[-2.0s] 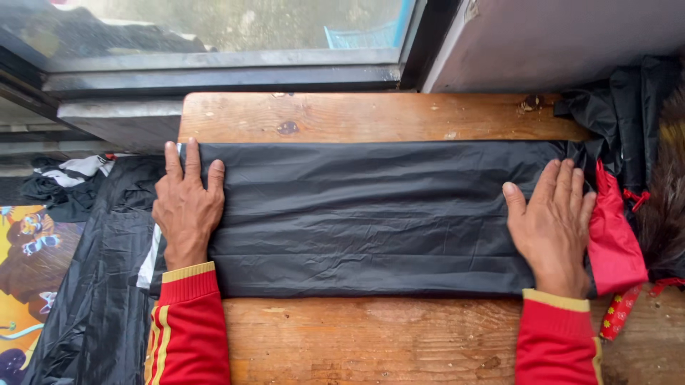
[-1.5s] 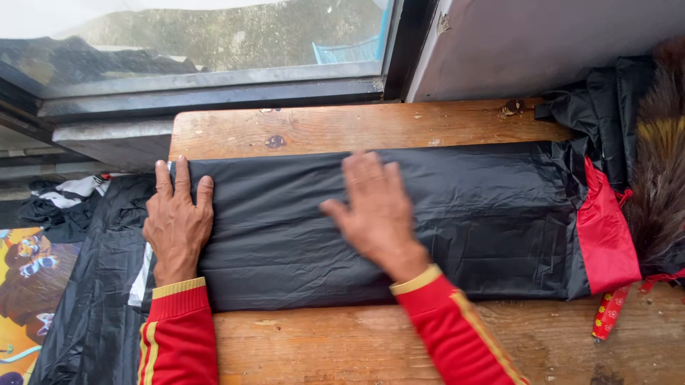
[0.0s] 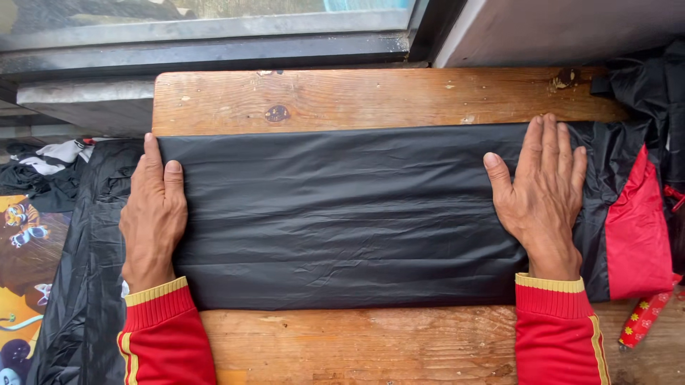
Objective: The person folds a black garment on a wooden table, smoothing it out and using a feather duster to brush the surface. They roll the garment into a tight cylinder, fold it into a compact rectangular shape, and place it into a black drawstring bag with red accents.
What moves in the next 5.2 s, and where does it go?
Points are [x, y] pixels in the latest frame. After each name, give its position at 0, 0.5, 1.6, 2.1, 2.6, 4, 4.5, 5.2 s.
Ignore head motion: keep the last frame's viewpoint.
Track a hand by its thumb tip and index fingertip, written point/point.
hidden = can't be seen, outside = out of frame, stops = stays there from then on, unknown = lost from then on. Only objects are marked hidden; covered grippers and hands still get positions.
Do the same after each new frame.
black garment with silver stripe and red panel: [385, 218] [385, 218] [404, 230] [406, 244] [410, 251] [406, 264] [383, 273] [383, 273]
feather duster with red handle: [658, 297] [658, 297] hidden hidden [576, 384] hidden outside outside
left hand: [172, 165]/[147, 137] [333, 333]/[348, 293] [344, 296]/[334, 294] [329, 297]/[326, 312] [301, 290]/[311, 308] [330, 280]/[347, 276] [374, 321]/[374, 263] [334, 322]/[345, 312]
right hand: [490, 160]/[539, 121] outside unknown

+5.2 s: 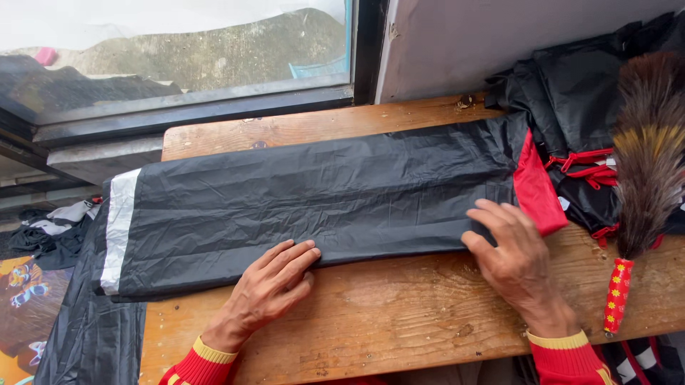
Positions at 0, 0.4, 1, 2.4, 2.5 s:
black garment with silver stripe and red panel: [326, 200] [330, 201] [337, 204] [315, 250] [316, 253]
left hand: [307, 275]/[314, 263] [307, 273]/[312, 250] [270, 261]/[267, 273] [210, 312]/[209, 306] [209, 312]/[210, 306]
right hand: [475, 237]/[466, 241] [409, 255]/[417, 261] [418, 243]/[418, 249] [523, 265]/[575, 207] [530, 255]/[565, 209]

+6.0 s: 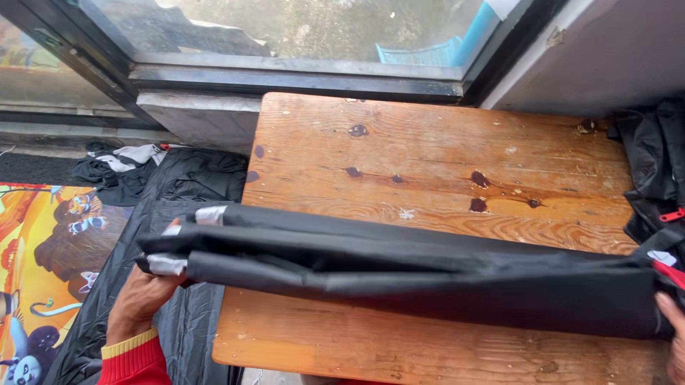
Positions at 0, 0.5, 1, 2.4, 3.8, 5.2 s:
black garment with silver stripe and red panel: [401, 269] [374, 283] [415, 282] [432, 287] [431, 313] [434, 227]
left hand: [189, 264]/[180, 224] [241, 258]/[258, 219] [451, 245]/[425, 250] [297, 222]/[276, 243] [302, 310]/[266, 286] [283, 255]/[291, 241]
right hand: [664, 294]/[676, 289] [624, 290]/[629, 290] [660, 291]/[656, 297] [494, 255]/[518, 257] [490, 321]/[503, 268] [499, 267]/[489, 261]

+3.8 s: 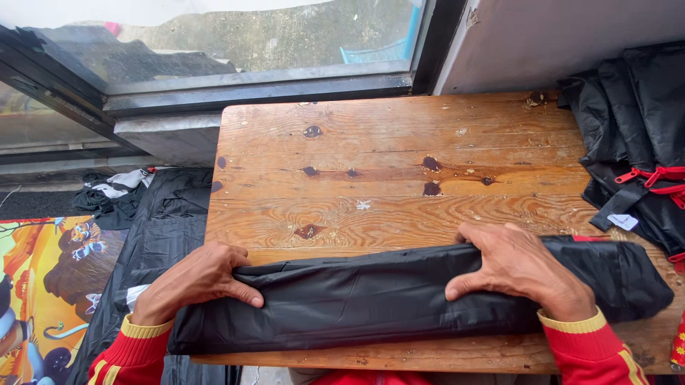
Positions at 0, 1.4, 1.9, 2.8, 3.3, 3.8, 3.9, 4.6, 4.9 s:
black garment with silver stripe and red panel: [391, 296] [385, 213] [383, 212] [380, 213] stops
left hand: [263, 304]/[229, 285] [241, 254]/[246, 240] [382, 261]/[372, 193] [373, 244]/[371, 192] [381, 244]/[372, 191] [265, 203]/[220, 175] [251, 205]/[205, 179] [189, 196]/[184, 208] [158, 188]/[163, 203]
right hand: [443, 297]/[458, 245] [449, 244]/[439, 240] [448, 242]/[443, 240] [352, 217]/[376, 176] [522, 182]/[570, 168] [537, 191]/[582, 181] stops

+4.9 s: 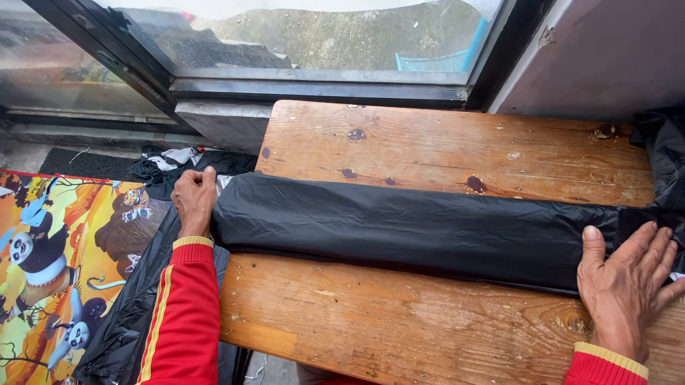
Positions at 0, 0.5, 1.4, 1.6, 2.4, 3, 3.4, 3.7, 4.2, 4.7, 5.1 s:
left hand: [207, 168]/[209, 182] [184, 155]/[182, 160] [409, 269]/[404, 200] [405, 261]/[400, 194] [412, 272]/[390, 184] [330, 207]/[298, 161] [348, 208]/[319, 154] [432, 226]/[410, 177] [413, 225]/[410, 182] [435, 226]/[417, 180] [445, 230]/[425, 182]
right hand: [592, 230]/[658, 227] [593, 234]/[660, 227] [564, 215]/[637, 195] [401, 203]/[454, 159] [556, 230]/[607, 214] [559, 225]/[603, 214] [563, 232]/[608, 217] [561, 234]/[610, 219] [385, 202]/[435, 178] [526, 225]/[581, 210] [578, 236]/[641, 229]

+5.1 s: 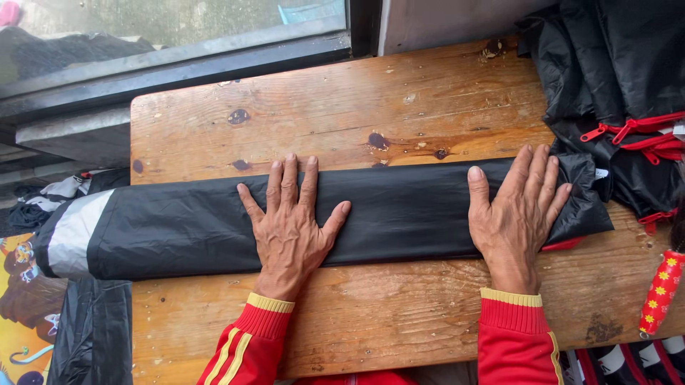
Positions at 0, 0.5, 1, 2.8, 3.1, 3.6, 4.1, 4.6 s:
feather duster with red handle: [674, 257] [674, 257] [674, 257] [674, 257] outside [392, 228] [321, 212] [484, 155]
left hand: [348, 204]/[312, 159] [339, 207]/[303, 162] [209, 208]/[161, 183] [337, 235]/[292, 172] [344, 241]/[291, 172] [345, 242]/[294, 173] [334, 240]/[289, 180] [342, 233]/[279, 171]
right hand: [475, 173]/[531, 150] [348, 188]/[383, 149] [345, 190]/[379, 153] [670, 204]/[676, 185] outside [437, 293]/[425, 255] [369, 292]/[357, 251] [488, 237]/[497, 200]

